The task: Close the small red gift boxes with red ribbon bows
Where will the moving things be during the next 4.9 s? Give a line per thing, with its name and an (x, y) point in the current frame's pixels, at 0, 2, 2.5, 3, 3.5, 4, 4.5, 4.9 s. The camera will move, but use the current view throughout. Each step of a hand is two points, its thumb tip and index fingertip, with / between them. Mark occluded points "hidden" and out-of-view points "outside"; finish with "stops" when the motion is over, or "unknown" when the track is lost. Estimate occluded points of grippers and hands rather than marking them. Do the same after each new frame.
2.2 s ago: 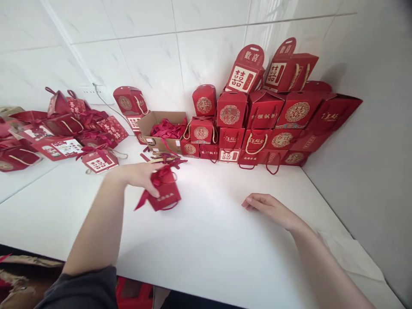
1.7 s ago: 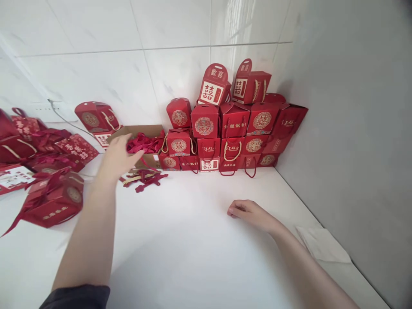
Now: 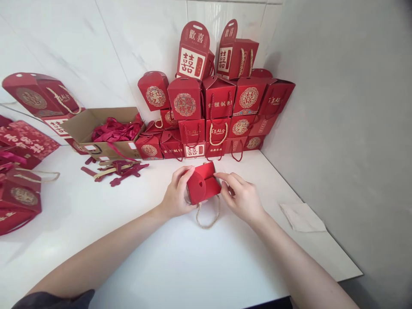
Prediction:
small red gift box with gold rope handles: (203, 185) (201, 189) (201, 189) (201, 189) (201, 189) (201, 189) (206, 199) (202, 200)
red satin ribbon: hidden hidden (112, 128) (197, 153) (217, 166) (277, 209) (260, 200) (253, 208)
right hand: (224, 184)/(215, 176) (225, 179)/(223, 170) (220, 171)/(214, 165) (196, 141)/(190, 145) (236, 118)/(225, 125) (363, 91)/(374, 88) (236, 172)/(254, 186) (219, 186)/(233, 200)

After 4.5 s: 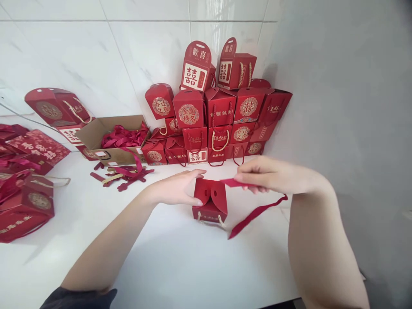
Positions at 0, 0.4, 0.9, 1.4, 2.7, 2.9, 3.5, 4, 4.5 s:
red satin ribbon: (261, 204) (256, 212) (255, 212) (245, 194) (244, 195) (244, 195) (252, 218) (247, 198) (249, 200)
left hand: (203, 203)/(208, 172) (207, 199)/(214, 187) (210, 189)/(212, 191) (203, 171)/(201, 171) (196, 177)/(189, 188) (193, 177)/(188, 187) (195, 180)/(195, 171) (209, 174)/(205, 174) (199, 170)/(195, 173)
right hand: (238, 178)/(256, 191) (223, 191)/(236, 204) (220, 189)/(230, 201) (208, 178)/(205, 166) (205, 175)/(206, 180) (206, 173)/(206, 172) (207, 175)/(211, 185) (208, 175)/(215, 186) (224, 186)/(229, 189)

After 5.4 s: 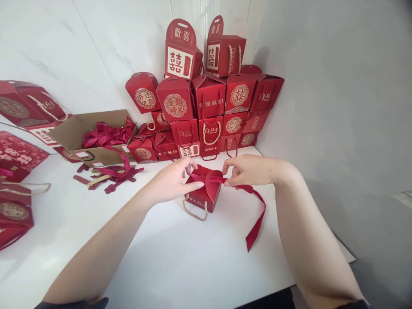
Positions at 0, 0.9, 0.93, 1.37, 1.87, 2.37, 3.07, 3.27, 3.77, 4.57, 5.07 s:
small red gift box with gold rope handles: (203, 190) (201, 190) (201, 190) (200, 191) (187, 186) (187, 186) (198, 193) (202, 192) (194, 197) stops
red satin ribbon: (248, 190) (228, 194) (228, 194) (227, 194) (230, 192) (221, 192) (218, 180) (214, 178) (206, 181) (201, 179) (197, 156)
left hand: (203, 184)/(197, 171) (188, 175)/(190, 174) (188, 175)/(190, 174) (194, 166)/(192, 173) (176, 161)/(172, 165) (153, 162)/(148, 164) (184, 178)/(172, 181) (181, 181)/(177, 178) (156, 192)/(154, 190) (132, 176)/(141, 180) (169, 123)/(165, 106)
right hand: (227, 183)/(226, 176) (196, 172)/(204, 181) (195, 171)/(204, 180) (195, 168)/(196, 178) (209, 162)/(210, 168) (213, 172)/(218, 177) (210, 181)/(218, 186) (220, 177)/(224, 183) (250, 175)/(259, 178) (251, 135)/(258, 134) (211, 101)/(210, 114)

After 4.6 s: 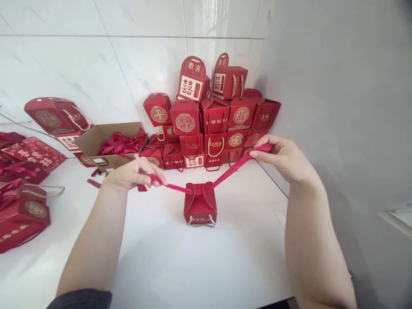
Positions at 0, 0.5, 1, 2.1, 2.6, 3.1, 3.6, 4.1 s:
small red gift box with gold rope handles: (200, 205) (200, 205) (200, 205) (206, 204) (209, 207) (213, 205) stops
red satin ribbon: (207, 188) (206, 170) (196, 150) (204, 154) (207, 153) (221, 154) (223, 158) (233, 162)
left hand: (151, 183)/(157, 186) (187, 143)/(183, 129) (201, 129)/(194, 137) (205, 202)/(215, 185) (208, 205)/(213, 204) (212, 199)/(216, 196) (213, 206)/(216, 204) (212, 207)/(213, 191)
right hand: (251, 153)/(258, 152) (219, 127)/(218, 136) (203, 121)/(198, 127) (206, 124)/(209, 137) (208, 124)/(211, 137) (229, 124)/(231, 136) (228, 134)/(231, 147) (244, 134)/(242, 142)

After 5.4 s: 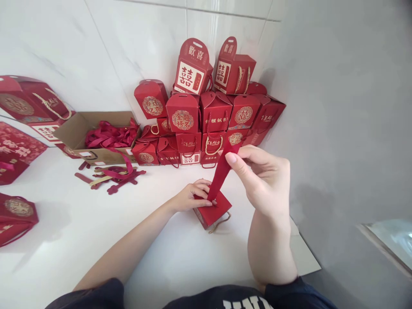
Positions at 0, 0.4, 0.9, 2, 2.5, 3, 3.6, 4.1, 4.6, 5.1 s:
red satin ribbon: (220, 173) (227, 177) (209, 171) (217, 189) (195, 200) (199, 205) (209, 200) (209, 204) (219, 206) (219, 208)
left hand: (212, 206)/(216, 204) (214, 206)/(217, 204) (216, 205)/(216, 204) (217, 203)/(215, 205) (217, 196)/(214, 201) (219, 199)/(217, 201) (217, 202)/(217, 203) (216, 202)/(217, 204) (213, 197)/(216, 199) (210, 199)/(214, 198)
right hand: (229, 157)/(228, 166) (241, 154)/(239, 166) (207, 147)/(207, 141) (227, 186)/(225, 186) (193, 222)/(190, 225) (203, 202)/(200, 201) (221, 192)/(224, 191) (225, 217)/(218, 217) (220, 193)/(213, 193) (221, 194)/(214, 195)

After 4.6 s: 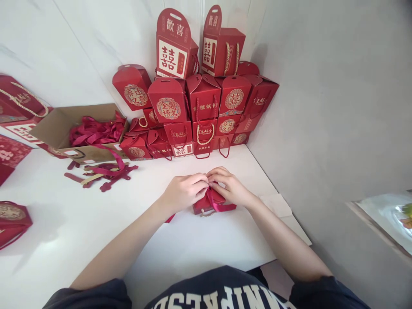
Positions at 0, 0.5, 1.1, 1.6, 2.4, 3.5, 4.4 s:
red satin ribbon: (211, 196) (211, 199) (211, 199) (211, 198) (208, 191) (213, 188) (205, 190)
left hand: (204, 188)/(208, 190) (202, 190)/(206, 189) (203, 190)/(206, 189) (203, 189)/(207, 189) (204, 190)/(207, 188) (205, 188)/(203, 182) (191, 194)/(184, 199)
right hand: (212, 183)/(205, 184) (212, 184)/(205, 186) (215, 184)/(208, 184) (216, 186)/(209, 177) (216, 183)/(209, 179) (221, 184)/(229, 191) (220, 189)/(228, 195)

